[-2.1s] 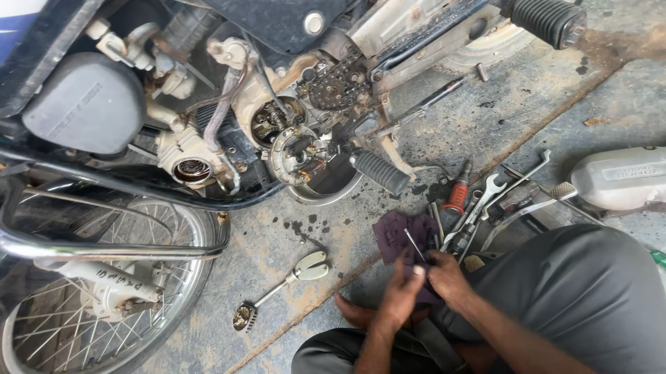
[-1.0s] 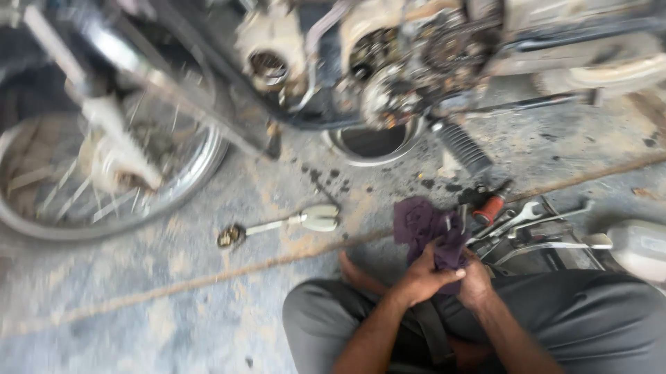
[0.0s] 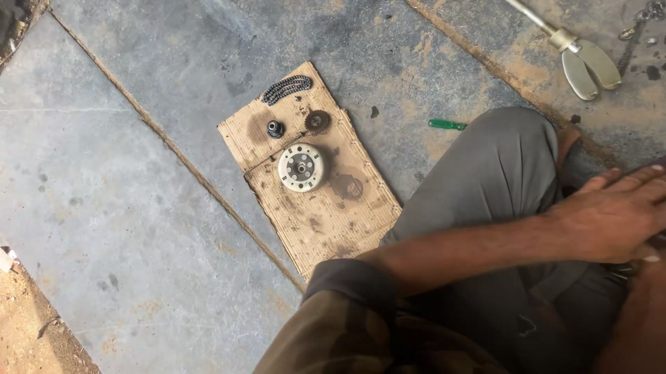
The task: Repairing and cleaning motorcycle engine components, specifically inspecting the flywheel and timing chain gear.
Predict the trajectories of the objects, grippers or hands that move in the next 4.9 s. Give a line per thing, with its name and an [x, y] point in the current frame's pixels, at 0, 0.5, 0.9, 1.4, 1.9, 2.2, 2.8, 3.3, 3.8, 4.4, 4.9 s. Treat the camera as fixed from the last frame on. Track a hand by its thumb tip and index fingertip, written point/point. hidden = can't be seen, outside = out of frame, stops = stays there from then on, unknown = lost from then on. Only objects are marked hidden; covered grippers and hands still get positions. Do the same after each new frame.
round metal flywheel rotor: [302, 167] [308, 159] [299, 168] [317, 156] [509, 124] [519, 116] [512, 111] [497, 113] [516, 118] [518, 120] [514, 125]
thin steel rod tool: outside outside outside outside outside outside outside outside outside [569, 200] [593, 185]
purple cloth rag: [642, 211] [632, 186] stops
left hand: [654, 247]/outside [338, 180]/[290, 136] [323, 185]/[278, 145] [261, 153]/[323, 113] [420, 100]/[524, 86] [434, 96]/[522, 87] [426, 103]/[518, 92] [422, 102]/[525, 89] [435, 104]/[518, 90] [466, 115]/[526, 90] [461, 114]/[529, 95]
right hand: outside/[658, 251] outside/[654, 237] [656, 218]/[635, 225] outside/[653, 222] [655, 233]/[658, 231] [663, 228]/outside [658, 229]/outside [665, 228]/outside outside [570, 220]/[564, 202] [617, 192]/[613, 177]

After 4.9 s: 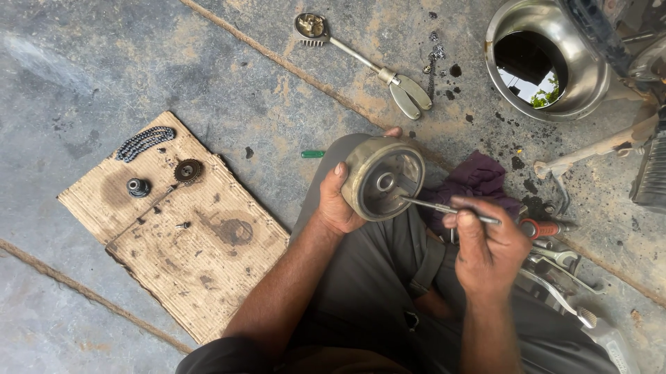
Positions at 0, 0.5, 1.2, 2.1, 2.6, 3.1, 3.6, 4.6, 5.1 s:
round metal flywheel rotor: [383, 179] [378, 173] [363, 159] [358, 192] [376, 204] [382, 198] [385, 198] [391, 202] [394, 204]
thin steel rod tool: [450, 210] [593, 300] [435, 311] [440, 310] [434, 303] [452, 306] [435, 273] [421, 252] [425, 256]
left hand: [339, 160]/[392, 134] [330, 153]/[387, 129] [303, 145]/[387, 132] [309, 157]/[392, 147] [317, 167]/[412, 161] [324, 170]/[413, 159] [330, 171]/[416, 154] [338, 175]/[422, 159] [340, 177]/[424, 162]
right hand: [465, 214]/[461, 201] [572, 291]/[588, 294] [447, 271]/[422, 274] [457, 270]/[434, 275] [445, 276]/[431, 278] [479, 333]/[473, 310] [451, 299]/[452, 285] [428, 272]/[435, 259] [429, 273]/[437, 259]

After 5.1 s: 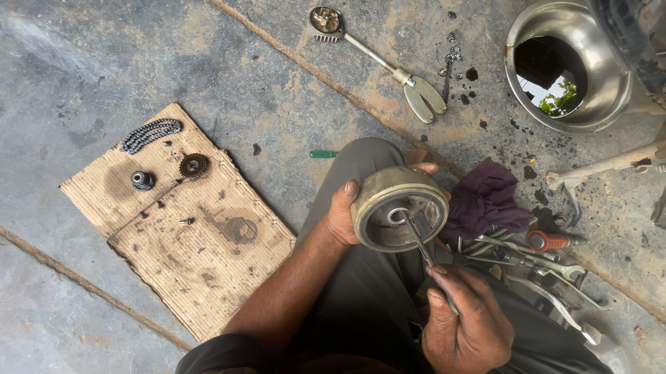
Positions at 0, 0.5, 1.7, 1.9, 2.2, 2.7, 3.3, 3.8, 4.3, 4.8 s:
round metal flywheel rotor: [400, 209] [396, 201] [398, 205] [401, 206] [394, 203] [392, 200] [381, 179] [371, 178] [379, 171] [374, 170]
thin steel rod tool: [430, 264] [426, 272] [425, 242] [419, 241] [459, 269] [475, 248] [429, 263] [426, 236] [423, 210] hidden
left hand: [347, 179]/[432, 168] [343, 165]/[419, 161] [345, 162]/[424, 171] [347, 162]/[426, 169] [339, 161]/[416, 157] [338, 167]/[420, 158] [321, 154]/[396, 144] [313, 166]/[366, 138] [285, 165]/[364, 141] [353, 179]/[367, 145]
right hand: [433, 282]/[442, 268] [428, 296]/[436, 280] [431, 249]/[440, 240] [426, 252]/[434, 241] [489, 282]/[497, 263] [462, 235]/[463, 222] [389, 250]/[418, 215] [363, 224]/[385, 202] [389, 207]/[394, 194] [391, 201]/[409, 178]

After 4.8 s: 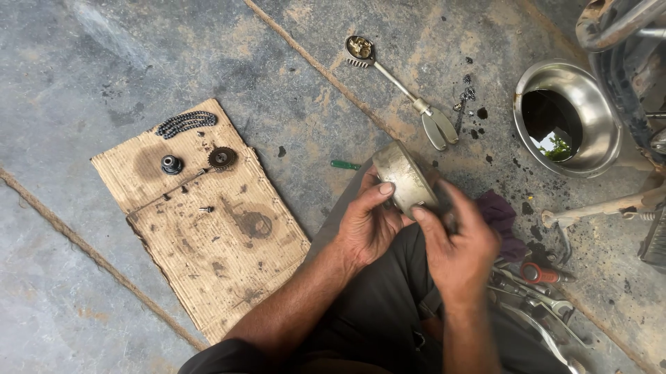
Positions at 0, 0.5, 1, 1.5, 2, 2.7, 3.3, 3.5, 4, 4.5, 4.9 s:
round metal flywheel rotor: [405, 180] [403, 180] [400, 182] [418, 193] [416, 198] stops
thin steel rod tool: hidden hidden hidden [492, 290] [509, 239] [483, 226] [461, 215] [439, 240] [423, 236] [472, 241] [473, 254]
small metal washer: hidden [380, 221] [382, 231] [469, 261] [472, 219] [417, 203] [419, 201] [419, 200] [415, 200] stops
left hand: [388, 184]/[395, 158] [385, 190]/[388, 160] [377, 191]/[387, 156] [415, 242]/[421, 147] [415, 247]/[401, 167] [415, 242]/[396, 172] [413, 245]/[392, 172] [413, 244]/[392, 172] [413, 241]/[392, 171] [412, 246]/[391, 173] [420, 243]/[413, 176]
right hand: [418, 210]/[436, 191] [384, 228]/[389, 203] [388, 236]/[388, 219] [473, 264]/[474, 256] [478, 223]/[477, 216] [421, 206]/[421, 194] [432, 201]/[440, 198] [432, 222]/[425, 203] [424, 233]/[418, 202] [454, 228]/[445, 206] [484, 249]/[477, 243]

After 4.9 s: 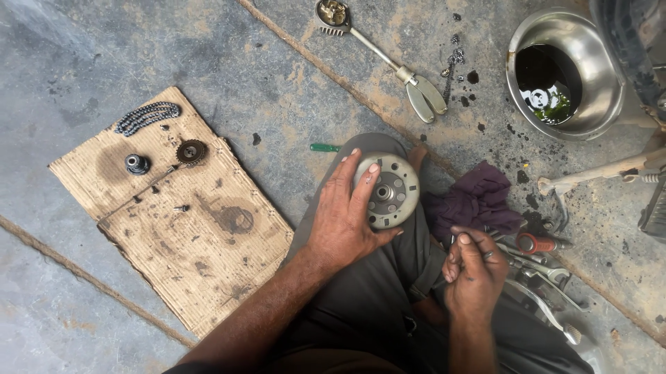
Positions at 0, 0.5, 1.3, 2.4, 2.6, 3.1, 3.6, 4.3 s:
round metal flywheel rotor: [385, 190] [395, 195] [387, 202] [391, 206] stops
thin steel rod tool: [454, 244] [446, 276] [483, 243] [501, 274] [467, 264] [451, 251] [457, 234] [539, 316]
left hand: [396, 236]/[378, 169] [407, 239]/[354, 149] [336, 184]/[399, 174] [343, 191]/[396, 178] [345, 191]/[395, 190] [347, 189]/[397, 188] [354, 196]/[398, 196] [348, 183]/[401, 180]
right hand: [465, 238]/[458, 231] [468, 239]/[451, 227] [459, 228]/[455, 195] [569, 295]/[507, 265] [474, 269]/[465, 260] [446, 253]/[451, 242] [454, 232]/[451, 221] [506, 303]/[506, 282]

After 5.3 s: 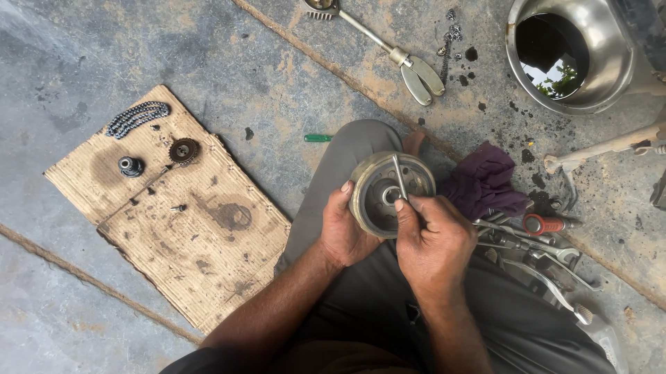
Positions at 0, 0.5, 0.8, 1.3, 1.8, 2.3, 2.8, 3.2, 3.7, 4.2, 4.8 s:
thin steel rod tool: [402, 192] [401, 198] [402, 192] [442, 185] [395, 187] [399, 189] [468, 179] [442, 219] [422, 237] [411, 230] [419, 225]
left hand: [345, 181]/[397, 181] [344, 178]/[394, 177] [348, 182]/[396, 181] [345, 181]/[393, 177] [348, 182]/[396, 182] [351, 183]/[397, 183] [334, 176]/[396, 170] [344, 181]/[393, 176] [358, 194]/[397, 187] [359, 199]/[395, 189] [336, 178]/[394, 171]
right hand: [398, 202]/[405, 200] [428, 200]/[431, 190] [406, 208]/[413, 192] [430, 193]/[438, 190] [392, 203]/[403, 192] [386, 204]/[402, 204] [457, 197]/[463, 203] [439, 232]/[446, 219] [431, 251]/[434, 244] [420, 242]/[424, 240] [409, 255]/[409, 212]

